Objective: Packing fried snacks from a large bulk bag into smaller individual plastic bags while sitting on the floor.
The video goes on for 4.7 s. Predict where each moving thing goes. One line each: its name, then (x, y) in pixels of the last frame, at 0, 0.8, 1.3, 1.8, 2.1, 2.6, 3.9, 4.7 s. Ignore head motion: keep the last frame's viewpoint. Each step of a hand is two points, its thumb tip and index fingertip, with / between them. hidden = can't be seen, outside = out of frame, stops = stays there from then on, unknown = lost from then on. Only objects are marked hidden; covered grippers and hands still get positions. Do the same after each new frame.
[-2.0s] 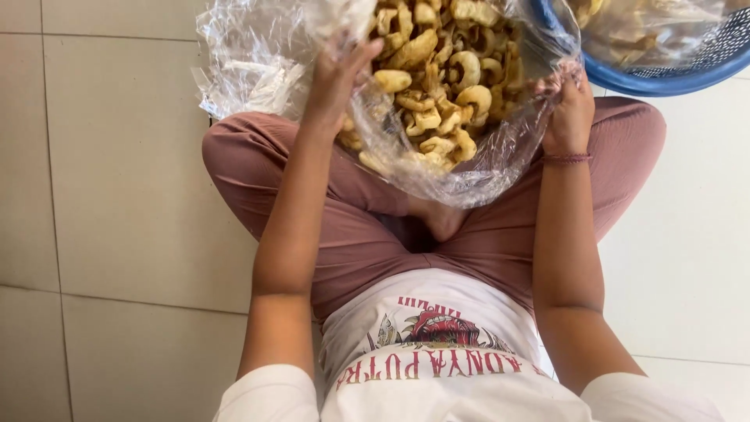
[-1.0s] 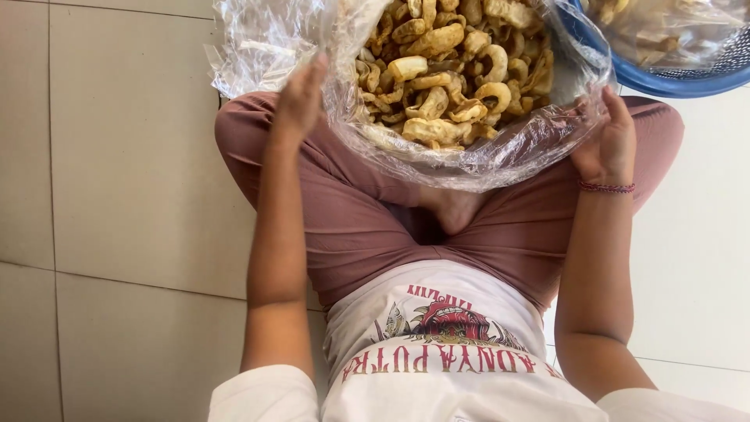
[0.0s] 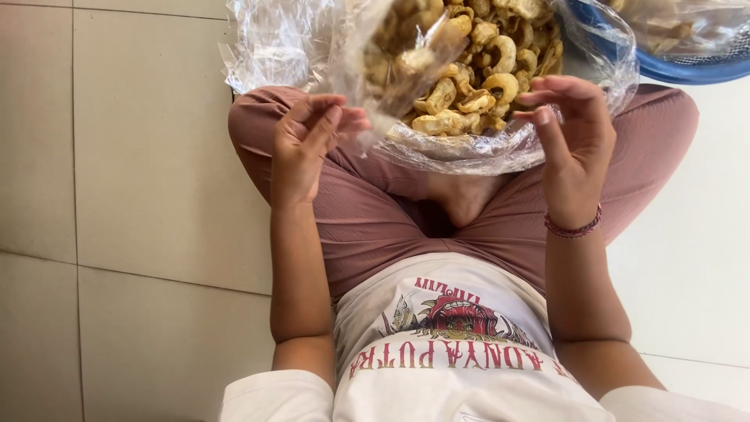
small clear plastic bag: (401, 70) (456, 131) (453, 140) (458, 178) (453, 185) (389, 175) (325, 139) (361, 128)
left hand: (337, 114)/(342, 100) (401, 176)/(387, 163) (406, 179)/(391, 168) (416, 188)/(406, 170) (414, 194)/(405, 172) (396, 221)/(401, 102) (306, 140)/(321, 89) (333, 116)/(361, 79)
right hand: (536, 109)/(549, 82) (512, 137)/(530, 119) (499, 161)/(513, 144) (485, 228)/(475, 202) (465, 230)/(450, 195) (501, 227)/(417, 190) (446, 154)/(436, 151) (513, 124)/(513, 98)

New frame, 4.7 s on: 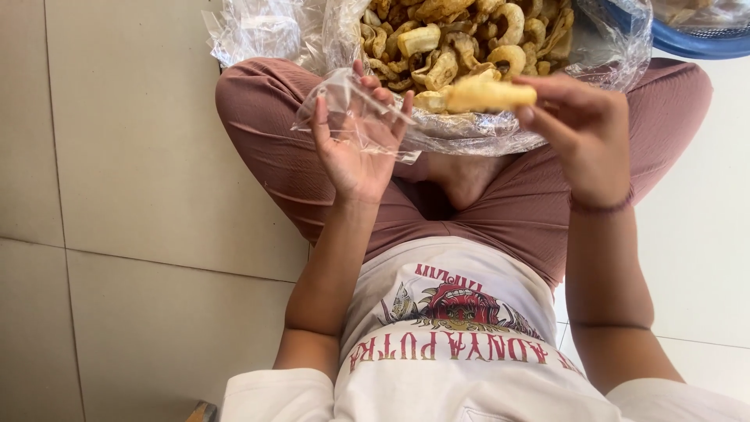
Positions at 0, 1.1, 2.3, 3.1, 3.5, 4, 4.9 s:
small clear plastic bag: (354, 115) (383, 119) (356, 142) (375, 127) (372, 127) (380, 125) (397, 127)
long fried snack piece: (487, 95) (419, 134) (344, 126) (358, 111) (355, 110) (356, 114) (373, 109)
curled fried snack piece: hidden hidden hidden (468, 139) (475, 126) (468, 125) (429, 131)
left hand: (323, 102)/(353, 60) (369, 113)/(388, 59) (340, 132)/(359, 92) (358, 122)/(375, 73) (359, 122)/(373, 71) (379, 123)/(369, 77) (353, 128)/(398, 72)
right hand: (517, 110)/(517, 82) (441, 164)/(456, 140) (497, 91)/(499, 51) (469, 171)/(504, 133) (458, 157)/(509, 129) (448, 160)/(498, 130) (452, 161)/(466, 135)

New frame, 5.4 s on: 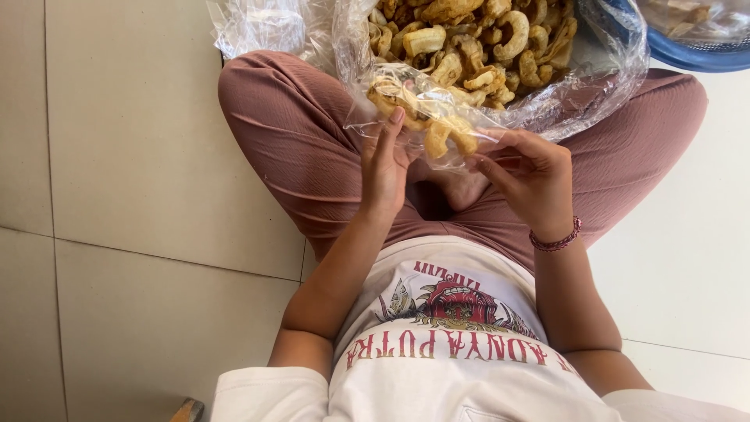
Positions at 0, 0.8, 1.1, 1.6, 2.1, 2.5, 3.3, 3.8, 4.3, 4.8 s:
large plastic bag of fried snacks: (480, 38) (480, 38) (480, 38) (480, 38) (480, 38) (480, 38) (480, 38) (483, 47) (503, 26) (511, 28)
small clear plastic bag: (420, 120) (424, 136) (432, 135) (429, 127) (447, 138) (527, 77) (643, 4) hidden hidden hidden
long fried snack piece: (394, 104) (394, 117) (408, 115) (397, 105) (407, 124) (505, 57) hidden hidden hidden hidden
curled fried snack piece: (449, 135) (444, 149) (440, 138) (419, 121) (429, 135) (530, 88) hidden hidden hidden hidden
left hand: (394, 119)/(400, 105) (408, 122)/(409, 92) (430, 137)/(429, 119) (438, 134)/(428, 117) (447, 153)/(431, 124) (449, 137)/(440, 107) (320, 103)/(320, 84) (378, 46)/(365, 30) (414, 33)/(419, 41) (288, 20)/outside
right hand: (471, 157)/(482, 141) (476, 152)/(472, 147) (481, 160)/(449, 137) (472, 167)/(461, 154) (459, 173)/(480, 121) (579, 100)/(571, 112) outside (579, 59)/(591, 54) (536, 87)/(539, 79) (539, 85)/(543, 77)

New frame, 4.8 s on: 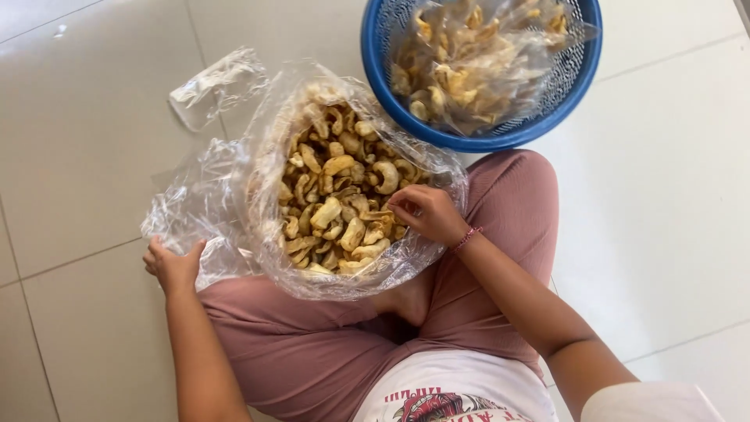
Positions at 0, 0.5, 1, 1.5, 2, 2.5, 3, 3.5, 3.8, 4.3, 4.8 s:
small clear plastic bag: hidden (178, 228) (173, 245) (297, 264) (309, 277) (335, 259) (340, 265) (352, 282) (360, 280) (350, 260) (351, 278)
spare clear plastic bag: hidden hidden (182, 247) (281, 265) (280, 278) (187, 263) (176, 271) (176, 271) hidden hidden hidden
left hand: (207, 242)/(161, 235) (189, 242)/(170, 234) (167, 260)/(167, 260) (254, 284)/(277, 279) (262, 276)/(281, 271) (179, 293)/(192, 277) (208, 257)/(169, 248) (316, 280)/(313, 260) (334, 281)/(331, 286) (356, 274)/(327, 294) (365, 294)/(350, 302)
right hand: (394, 207)/(392, 202) (398, 208)/(394, 204) (398, 214)/(396, 208) (373, 237)/(323, 217) (348, 326)/(297, 235) (356, 248)/(351, 239) (359, 255)/(355, 244) (364, 253)/(361, 241) (361, 255)/(356, 243) (356, 267)/(374, 248) (356, 282)/(362, 271)

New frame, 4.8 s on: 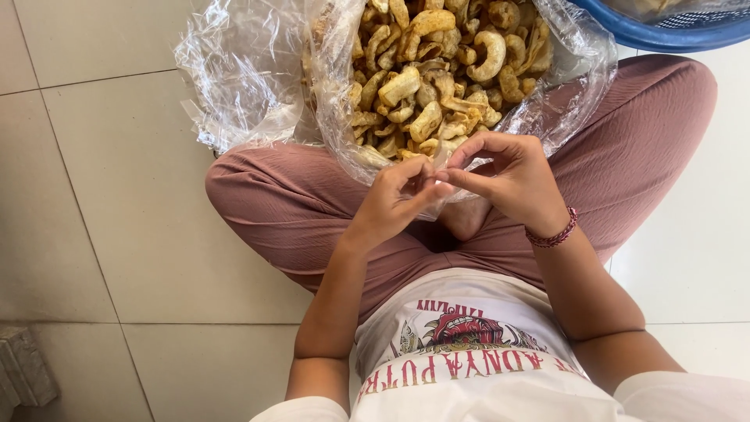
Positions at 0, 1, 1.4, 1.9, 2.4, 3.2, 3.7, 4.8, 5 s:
small clear plastic bag: (438, 170) (464, 128) (414, 168) (391, 174) (376, 155) (367, 133) (374, 124) (346, 135) (348, 146)
pale fried snack piece: hidden hidden hidden hidden hidden (444, 138) (431, 158) (345, 135) (350, 144)
left hand: (451, 192)/(428, 196) (478, 200)/(472, 201) (383, 212)/(381, 125) (341, 169)/(314, 95) (403, 168)/(378, 97) (326, 120)/(352, 74) (337, 115)/(362, 75) (304, 132)/(331, 83) (310, 139)/(333, 92)
right hand: (441, 176)/(452, 166) (463, 155)/(454, 126) (444, 199)/(432, 176) (408, 200)/(405, 186) (410, 197)/(407, 176) (464, 128)/(461, 117) (456, 175)/(447, 156) (472, 111)/(480, 113) (464, 109)/(484, 106)

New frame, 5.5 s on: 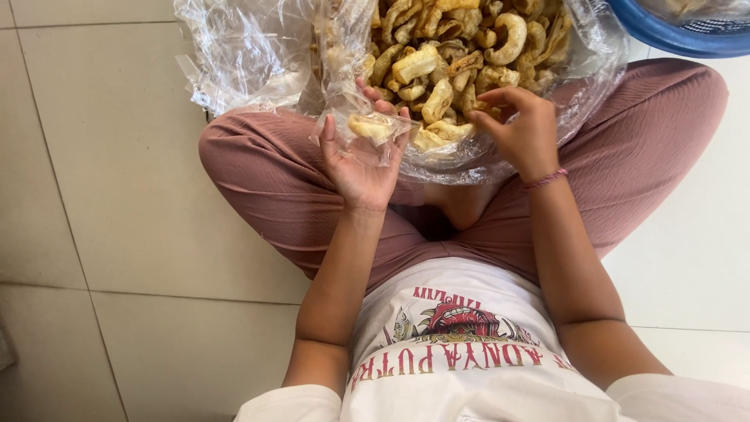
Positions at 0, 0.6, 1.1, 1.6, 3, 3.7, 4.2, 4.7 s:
large plastic bag of fried snacks: (469, 53) (469, 53) (469, 53) (469, 53) (469, 53) (469, 53) (469, 53) (442, 61)
small clear plastic bag: (363, 129) (393, 117) (408, 121) (456, 139) (446, 117) outside outside hidden
pale fried snack piece: (370, 127) (401, 117) (364, 116) (416, 125) (417, 110) hidden hidden hidden
golden fried snack piece: (485, 108) (447, 126) (396, 111) (446, 130) (445, 116) hidden hidden hidden
left hand: (331, 119)/(356, 76) (365, 107)/(390, 64) (405, 125)/(403, 70) (431, 139)/(429, 122) (471, 131)/(453, 103) (425, 127)/(426, 104) (366, 121)/(359, 94) (343, 126)/(315, 92)
right hand: (474, 112)/(481, 102) (441, 146)/(476, 135) (430, 134)/(423, 119) (489, 158)/(489, 161) (505, 153)/(554, 79) outside outside (520, 113)/(580, 66)

